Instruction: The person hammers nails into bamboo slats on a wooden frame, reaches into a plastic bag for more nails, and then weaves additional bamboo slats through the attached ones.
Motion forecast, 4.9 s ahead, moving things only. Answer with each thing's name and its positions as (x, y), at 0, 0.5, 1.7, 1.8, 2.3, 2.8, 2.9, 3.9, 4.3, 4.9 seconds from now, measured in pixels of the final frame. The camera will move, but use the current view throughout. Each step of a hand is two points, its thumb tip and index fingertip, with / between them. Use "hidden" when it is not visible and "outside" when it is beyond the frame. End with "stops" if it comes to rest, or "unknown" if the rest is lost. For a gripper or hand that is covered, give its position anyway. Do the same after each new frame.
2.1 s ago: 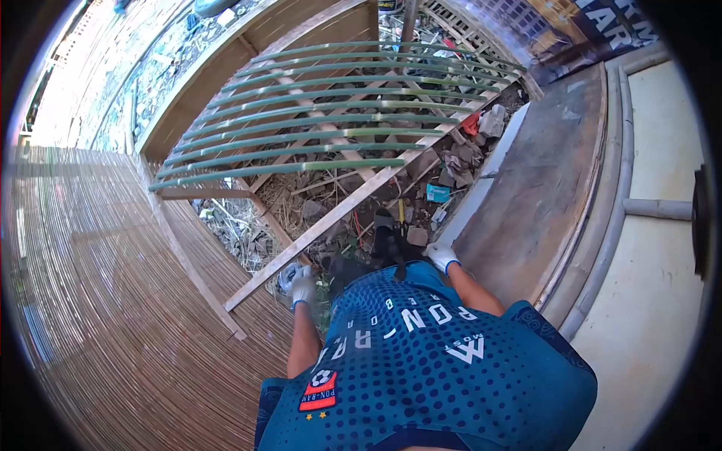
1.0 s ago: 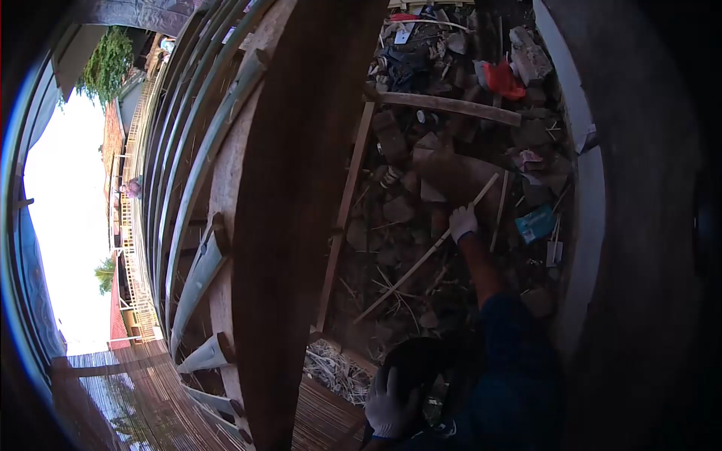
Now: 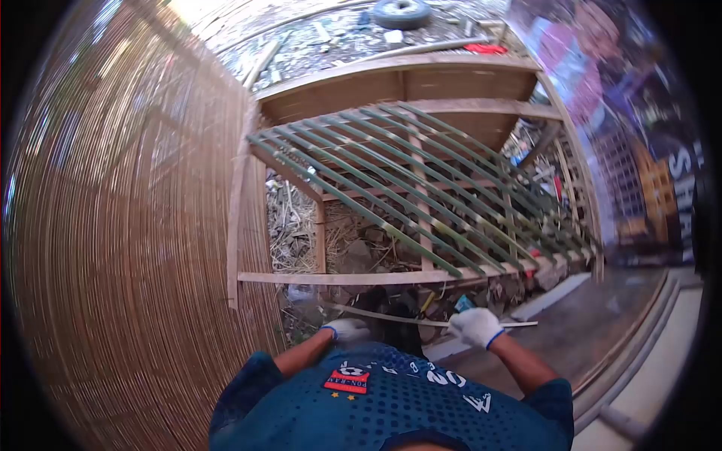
green bamboo slat with yellowish end: (420, 322) (303, 270) (336, 216) (336, 216) (342, 218) (344, 214) (343, 214) (336, 209) (336, 210) (341, 213)
left hand: (367, 333)/(365, 332) (323, 304)/(333, 290) (324, 208)/(327, 206) (323, 208)/(327, 205) (330, 212)/(330, 206) (321, 199)/(322, 194) stops
right hand: (451, 330)/(460, 328) (413, 313)/(412, 311) (442, 292)/(447, 285) (443, 294)/(447, 287) (443, 292)/(445, 288) (443, 285)/(444, 282) stops

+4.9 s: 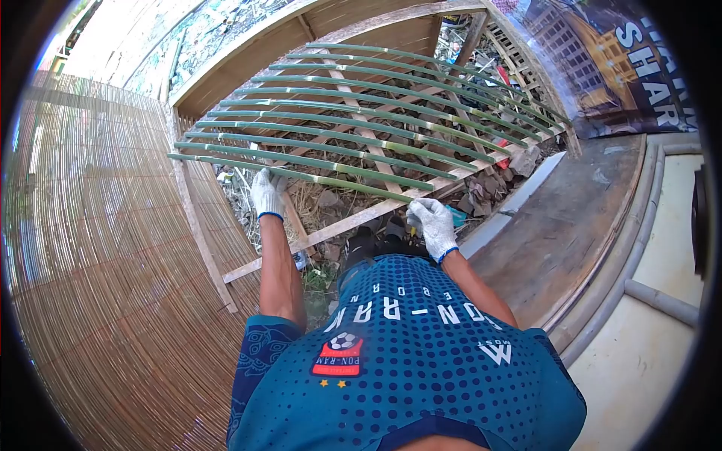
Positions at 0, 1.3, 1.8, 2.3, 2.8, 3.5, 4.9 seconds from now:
left hand: (263, 169)/(266, 165) (260, 173)/(269, 169) (278, 179)/(288, 174) (293, 177)/(298, 176) (290, 178)/(295, 177) (291, 177)/(297, 177) (309, 214)/(310, 209)
right hand: (413, 203)/(414, 202) (420, 207)/(417, 206) (436, 217)/(437, 216) (413, 205)/(416, 199) (407, 208)/(410, 201) (409, 206)/(412, 199) (433, 247)/(436, 246)

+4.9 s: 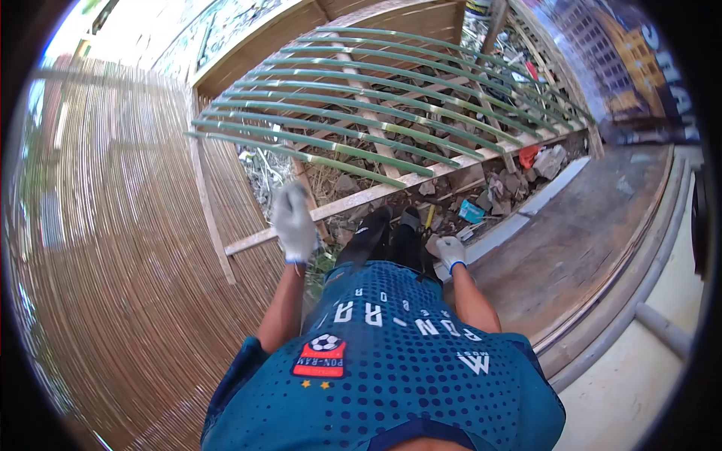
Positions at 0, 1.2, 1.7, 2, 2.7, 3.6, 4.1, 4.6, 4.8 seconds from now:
green bamboo slat: hidden (446, 169) (438, 160) (431, 153) (405, 128) (243, 170) (246, 174) (251, 166) (261, 165)
thin pale bamboo strip: hidden (373, 158) (393, 188) (411, 212) (417, 234) (293, 164) (127, 247) hidden hidden
left hand: (297, 189)/(301, 185) (371, 148)/(368, 137) (380, 179)/(376, 176) (396, 207)/(396, 202) (385, 205)/(391, 201) (228, 185)/(240, 188) (100, 271)/(100, 257) (169, 224)/(158, 215) (207, 186)/(213, 183)
right hand: (438, 239)/(442, 239) (438, 230)/(435, 221) (439, 203)/(437, 202) (426, 219)/(421, 221) (385, 256)/(392, 246) (336, 203)/(342, 189) (329, 218)/(333, 213) (343, 198)/(349, 190) (358, 196)/(364, 188)

